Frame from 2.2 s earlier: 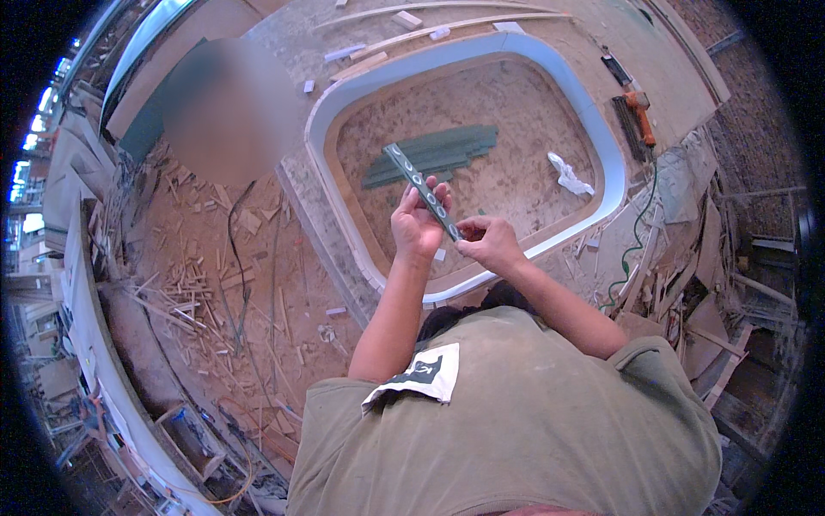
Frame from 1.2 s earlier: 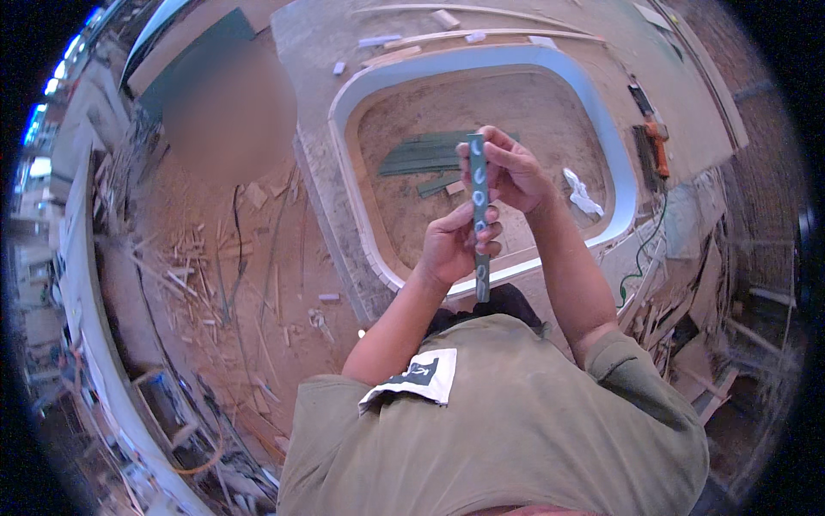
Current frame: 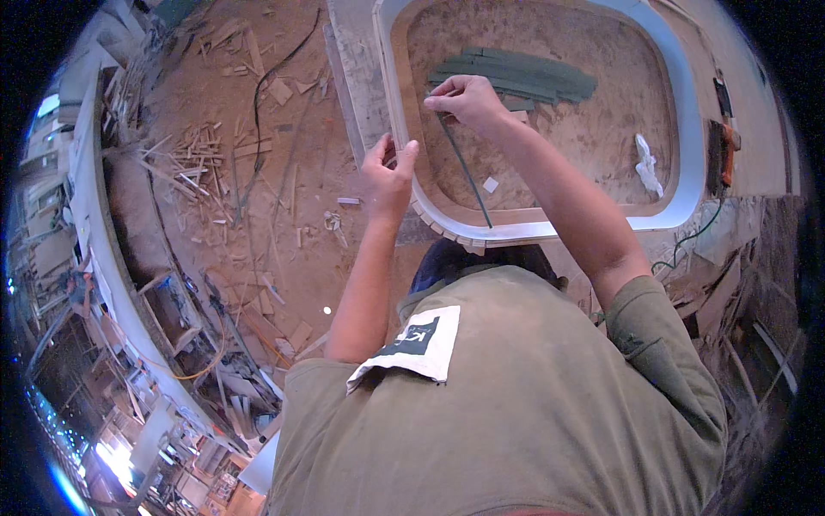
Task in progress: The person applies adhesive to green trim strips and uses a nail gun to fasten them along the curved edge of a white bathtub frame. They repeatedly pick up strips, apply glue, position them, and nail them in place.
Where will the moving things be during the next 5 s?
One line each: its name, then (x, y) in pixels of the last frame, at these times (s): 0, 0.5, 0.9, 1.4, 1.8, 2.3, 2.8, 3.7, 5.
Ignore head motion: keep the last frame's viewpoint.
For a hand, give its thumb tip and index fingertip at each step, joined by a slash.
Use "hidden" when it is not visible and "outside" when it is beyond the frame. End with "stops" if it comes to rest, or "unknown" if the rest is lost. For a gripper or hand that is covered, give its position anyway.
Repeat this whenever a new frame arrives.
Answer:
green trim strip: (464, 165) (453, 180) (456, 179) (449, 180) (443, 184) (437, 188) (432, 189) (433, 192) (429, 202)
left hand: (411, 143)/(393, 137) (430, 153)/(409, 138) (430, 154)/(410, 140) (435, 149)/(411, 144) (427, 152)/(399, 149) (419, 154)/(407, 148) (414, 157)/(399, 162) (414, 162)/(401, 155) (406, 166)/(396, 160)
right hand: (424, 101)/(432, 99) (409, 118)/(416, 115) (409, 129)/(415, 126) (405, 139)/(409, 134) (401, 143)/(408, 138) (403, 136)/(408, 139) (433, 196)/(435, 185) (429, 191)/(427, 184) (440, 208)/(434, 197)

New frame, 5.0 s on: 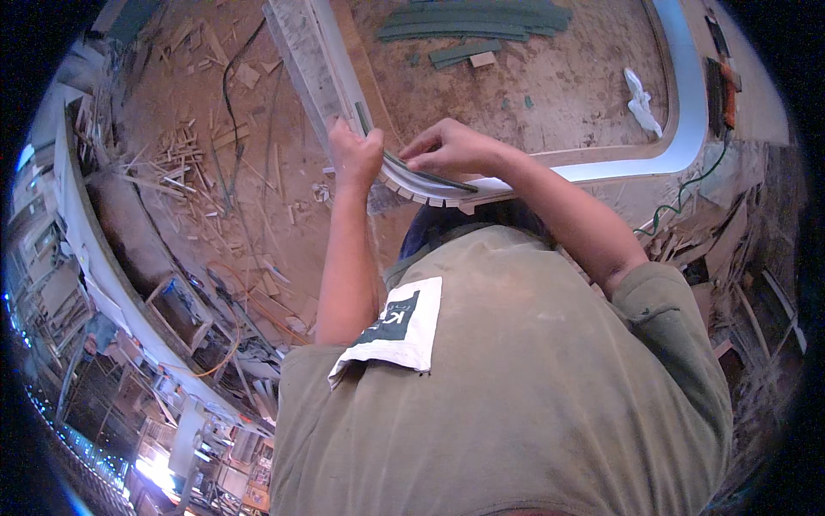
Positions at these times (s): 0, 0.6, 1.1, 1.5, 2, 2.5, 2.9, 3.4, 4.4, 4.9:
small wooden block: (482, 59) (482, 59) (482, 59) (482, 59) (482, 59) (482, 59) (485, 59) (376, 100) stops
left hand: (371, 131)/(361, 126) (375, 129)/(364, 115) (374, 131)/(365, 114) (375, 132)/(367, 116) (370, 132)/(364, 112) (370, 132)/(368, 113) (374, 134)/(365, 113) (378, 130)/(371, 106) stops
right hand: (412, 170)/(406, 158) (369, 120)/(370, 102) (369, 127)/(372, 114) (369, 130)/(371, 115) (365, 132)/(368, 116) (367, 128)/(370, 110) (489, 67)/(481, 51) (377, 105)/(377, 92) (368, 110)/(375, 100) (367, 112)/(374, 101)

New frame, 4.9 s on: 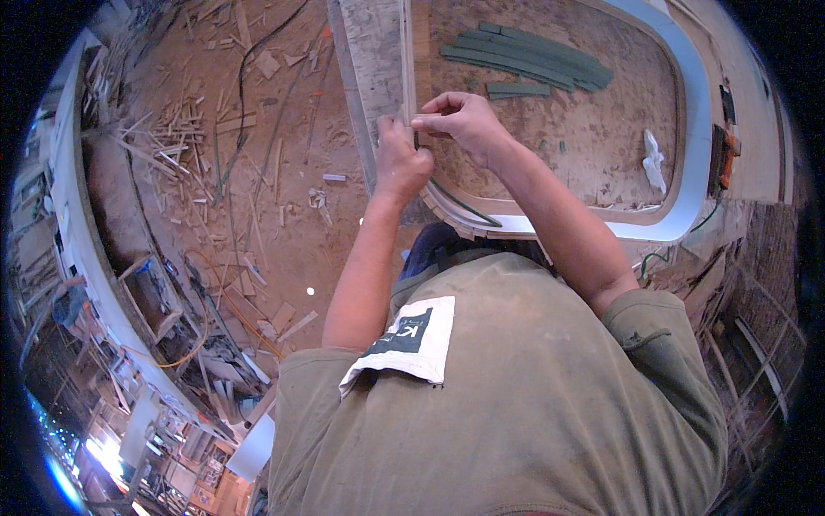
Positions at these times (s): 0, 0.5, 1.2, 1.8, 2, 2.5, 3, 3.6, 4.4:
green trim strip: (441, 190) (440, 188) (440, 188) (438, 185) (437, 187) (433, 187) (432, 187) (429, 189) (440, 172)
small wooden block: (428, 120) (427, 119) (425, 119) (462, 120) (472, 125) stops
left hand: (419, 146)/(418, 124) (419, 147)/(414, 123) (421, 145)/(416, 127) (417, 145)/(407, 117) (417, 145)/(408, 118) (414, 146)/(407, 124) (412, 145)/(405, 114) (414, 146)/(409, 118) (431, 142)/(403, 110)
right hand: (417, 124)/(423, 115) (415, 122)/(424, 115) (416, 123)/(423, 115) (455, 108)/(465, 98) (440, 174)/(439, 164) (444, 201)/(443, 193) (425, 214)/(432, 176) (438, 133)/(436, 115) (437, 191)/(445, 175)

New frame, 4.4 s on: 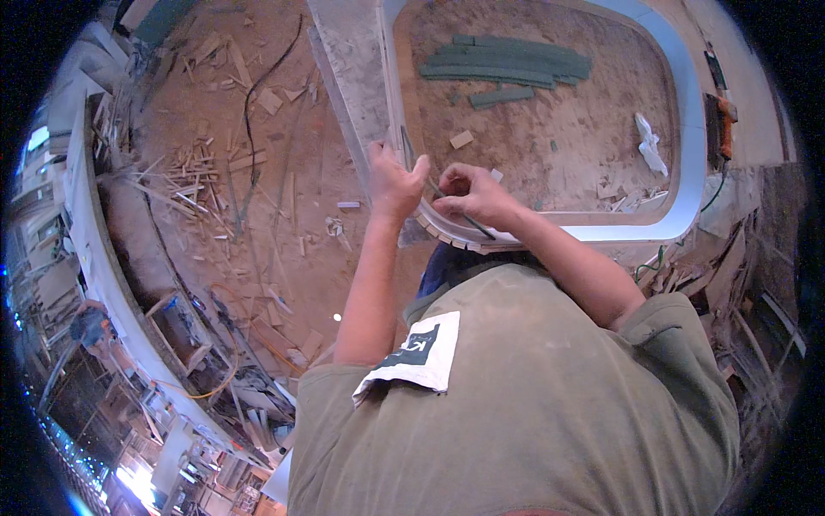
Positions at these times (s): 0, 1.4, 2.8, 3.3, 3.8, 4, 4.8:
green trim strip: (437, 190) (490, 182) (450, 189) (448, 193) (445, 194) (439, 199) (428, 210)
left hand: (425, 162)/(394, 135) (437, 134)/(425, 112) (422, 150)/(409, 153) (440, 183)/(394, 161) (451, 182)/(390, 165) (442, 183)/(392, 164) (425, 192)/(393, 163)
right hand: (436, 209)/(443, 192) (490, 183)/(491, 182) (428, 179)/(426, 163) (425, 182)/(423, 168) (423, 176)/(421, 165) (419, 181)/(418, 167) (408, 185)/(411, 175)

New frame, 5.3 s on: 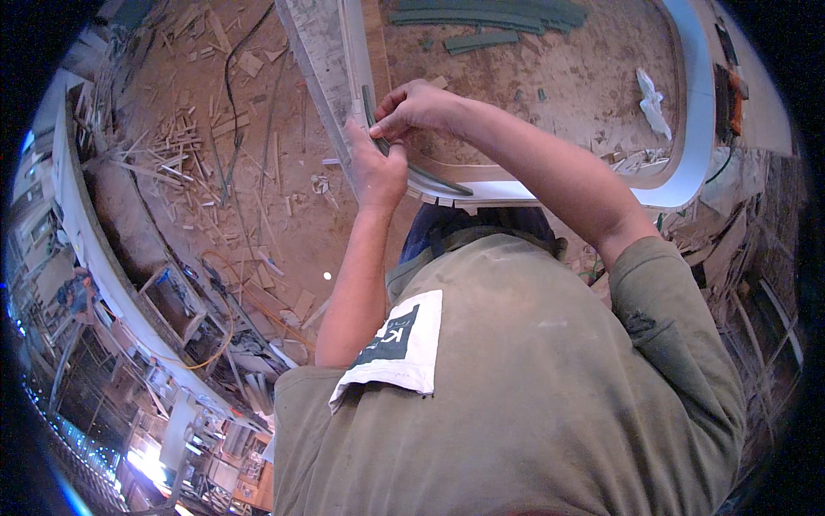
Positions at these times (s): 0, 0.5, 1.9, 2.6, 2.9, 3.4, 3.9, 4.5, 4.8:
green trim strip: (398, 160) (399, 161) (401, 165) (405, 168) (411, 170) (412, 171) (405, 164) (378, 173) (386, 176)
small wooden block: (438, 84) (438, 84) (435, 84) (380, 97) (378, 96) (381, 96) (418, 83) (469, 89) (469, 89)
left hand: (396, 139)/(358, 110) (388, 141)/(356, 108) (388, 138)/(358, 103) (391, 146)/(361, 102) (393, 147)/(363, 104) (395, 147)/(365, 104) (389, 144)/(360, 99) (376, 158)/(337, 116) (372, 158)/(331, 122)
right hand: (374, 134)/(380, 124) (377, 138)/(382, 125) (445, 94)/(434, 73) (374, 98)/(380, 92) (372, 95)/(382, 93) (373, 95)/(384, 92) (403, 83)/(412, 80) (735, 119)/(740, 124) (716, 107)/(719, 109)

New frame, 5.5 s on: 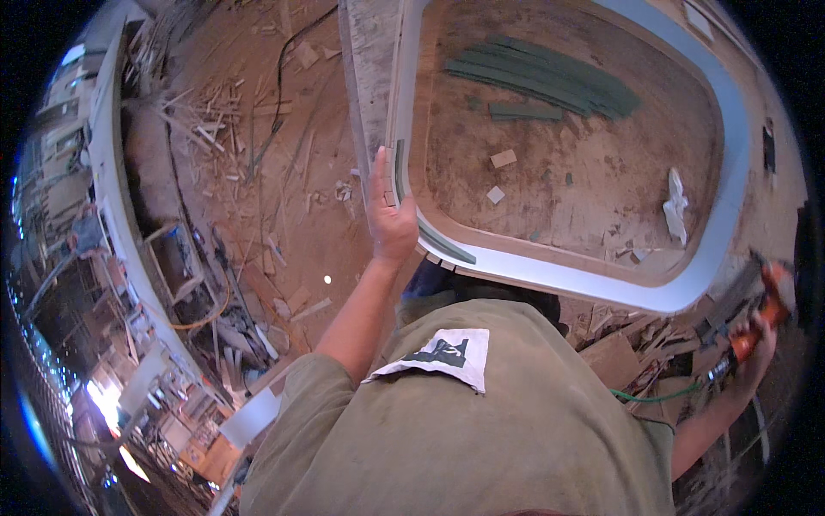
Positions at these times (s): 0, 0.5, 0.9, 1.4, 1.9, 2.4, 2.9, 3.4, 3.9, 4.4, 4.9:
orange pneumatic nail gun: (754, 313) (520, 180) (482, 189) (478, 190) (483, 184) (481, 182) (533, 185) (647, 192) (642, 198) stops
left hand: (407, 196)/(382, 149) (411, 193)/(389, 145) (410, 195)/(391, 145) (410, 192)/(387, 143) (413, 188)/(388, 143) (413, 190)/(387, 142) (410, 189)/(387, 144) (408, 188)/(389, 142) (409, 188)/(390, 142) (409, 202)/(373, 173) (424, 215)/(416, 226)
right hand: (757, 313)/(753, 314) (524, 156)/(529, 171) (478, 167)/(484, 174) (474, 167)/(476, 182) (479, 161)/(478, 173) (476, 159)/(477, 171) (543, 156)/(535, 165) (653, 168)/(651, 176) (439, 258)/(436, 228) stops

